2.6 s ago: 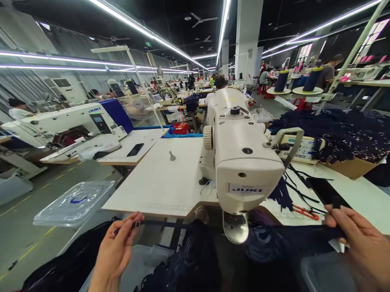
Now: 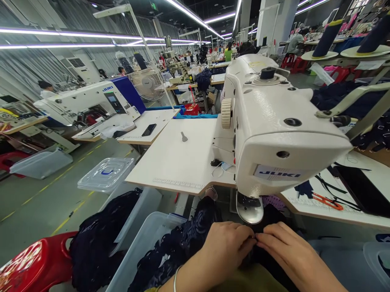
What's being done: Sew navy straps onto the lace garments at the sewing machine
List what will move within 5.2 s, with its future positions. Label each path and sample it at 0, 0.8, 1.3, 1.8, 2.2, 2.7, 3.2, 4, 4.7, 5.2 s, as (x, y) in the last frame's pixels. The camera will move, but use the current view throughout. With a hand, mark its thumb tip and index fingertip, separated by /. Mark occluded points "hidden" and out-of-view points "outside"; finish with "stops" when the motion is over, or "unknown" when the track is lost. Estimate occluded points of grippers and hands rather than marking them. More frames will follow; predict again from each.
navy lace garment: (183, 243) (192, 238) (192, 239) (193, 238) (192, 238) (193, 238) (190, 234) (189, 236) (192, 235) (196, 229)
navy strap with metal slider: (255, 238) (260, 234) (273, 225) (281, 234) (283, 239) (285, 238) (262, 203) hidden hidden hidden
left hand: (253, 240)/(252, 241) (257, 244)/(257, 242) (257, 241)/(256, 242) (264, 247)/(260, 244) (261, 247)/(258, 245) (264, 246)/(259, 248) (250, 211)/(250, 206) (256, 223)/(257, 210) (258, 221)/(256, 205) (258, 219)/(254, 204)
right hand: (264, 243)/(256, 243) (262, 232)/(252, 236) (263, 235)/(262, 235) (268, 239)/(269, 244) (265, 242)/(269, 248) (268, 240)/(269, 245) (256, 206)/(257, 207) (258, 191)/(254, 196) (259, 189)/(253, 193) (257, 189)/(248, 191)

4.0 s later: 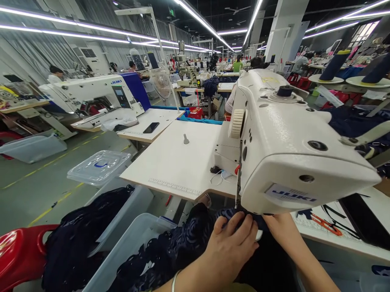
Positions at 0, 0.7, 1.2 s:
navy lace garment: (182, 247) (185, 246) (190, 239)
right hand: (259, 205)/(254, 210) (259, 204)/(252, 207) (257, 204)/(247, 204)

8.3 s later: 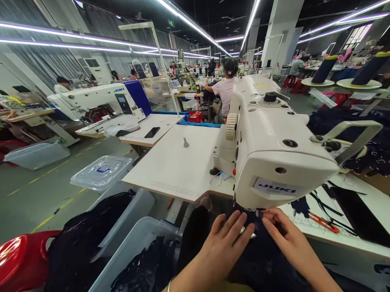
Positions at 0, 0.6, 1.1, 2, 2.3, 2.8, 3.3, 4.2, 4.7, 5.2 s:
navy lace garment: (261, 258) (263, 259) (264, 258) (262, 256) (262, 257) (251, 249) (259, 261) (258, 257) (260, 252) (271, 250)
right hand: (264, 220)/(261, 215) (258, 213)/(256, 217) (258, 213)/(256, 221) (258, 214)/(256, 219) (261, 222)/(259, 223) (280, 236)/(275, 238) (253, 218)/(256, 220) (258, 208)/(257, 211) (258, 207)/(255, 208) (296, 201)/(301, 207)

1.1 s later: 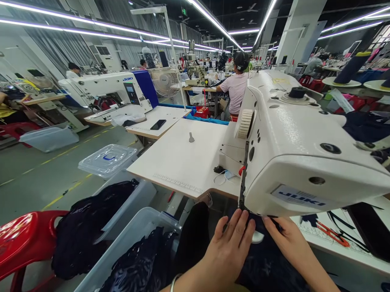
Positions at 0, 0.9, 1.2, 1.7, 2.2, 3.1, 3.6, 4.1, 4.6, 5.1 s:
navy lace garment: (267, 264) (266, 263) (265, 262) (254, 254) (263, 268) (261, 263) (264, 258) (278, 258) (279, 262) (287, 268)
navy strap with metal slider: hidden hidden hidden hidden hidden hidden hidden hidden (310, 209) (355, 229)
right hand: (264, 217)/(260, 224) (264, 218)/(260, 223) (266, 226)/(263, 226) (286, 244)/(279, 244) (259, 222)/(261, 224) (264, 212)/(262, 214) (264, 211)/(260, 211) (305, 208)/(309, 215) (306, 210)/(312, 214) (368, 223)/(354, 224)

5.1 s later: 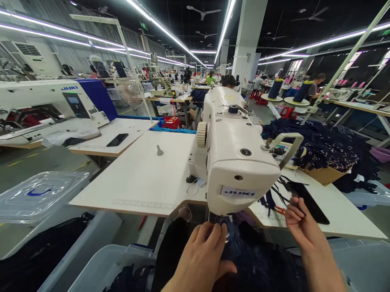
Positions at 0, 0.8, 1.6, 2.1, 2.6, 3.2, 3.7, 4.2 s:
navy lace garment: (253, 260) (237, 268) (238, 266) (240, 262) (245, 255) (246, 254) (244, 251) (242, 253)
navy strap with metal slider: (292, 207) (238, 218) (231, 221) (233, 222) hidden hidden hidden hidden
left hand: (237, 267)/(226, 226) (223, 254)/(229, 244) (226, 251)/(231, 237) (227, 252)/(233, 235) (233, 247)/(232, 226) (234, 243)/(231, 224) (235, 240)/(230, 224) (235, 246)/(229, 226)
right hand: (297, 200)/(292, 203) (234, 217)/(239, 223) (232, 217)/(237, 224) (234, 216)/(233, 217) (231, 208)/(226, 210) (227, 206)/(228, 212) (224, 205)/(223, 201) (223, 202)/(221, 198)

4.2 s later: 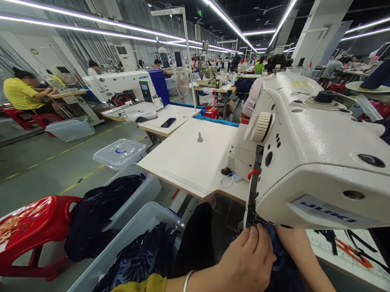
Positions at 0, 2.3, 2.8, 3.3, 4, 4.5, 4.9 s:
navy lace garment: (282, 268) (263, 259) (250, 270) (265, 277) outside outside outside
navy strap with metal slider: hidden hidden hidden (306, 255) (265, 257) (272, 266) (278, 264)
left hand: (275, 256)/(270, 232) (242, 237)/(232, 247) (190, 216)/(185, 222) (226, 229)/(232, 229) (255, 259)/(258, 272) (265, 286)/outside (268, 279)/(256, 267)
right hand: (263, 205)/(260, 200) (270, 209)/(264, 210) unknown

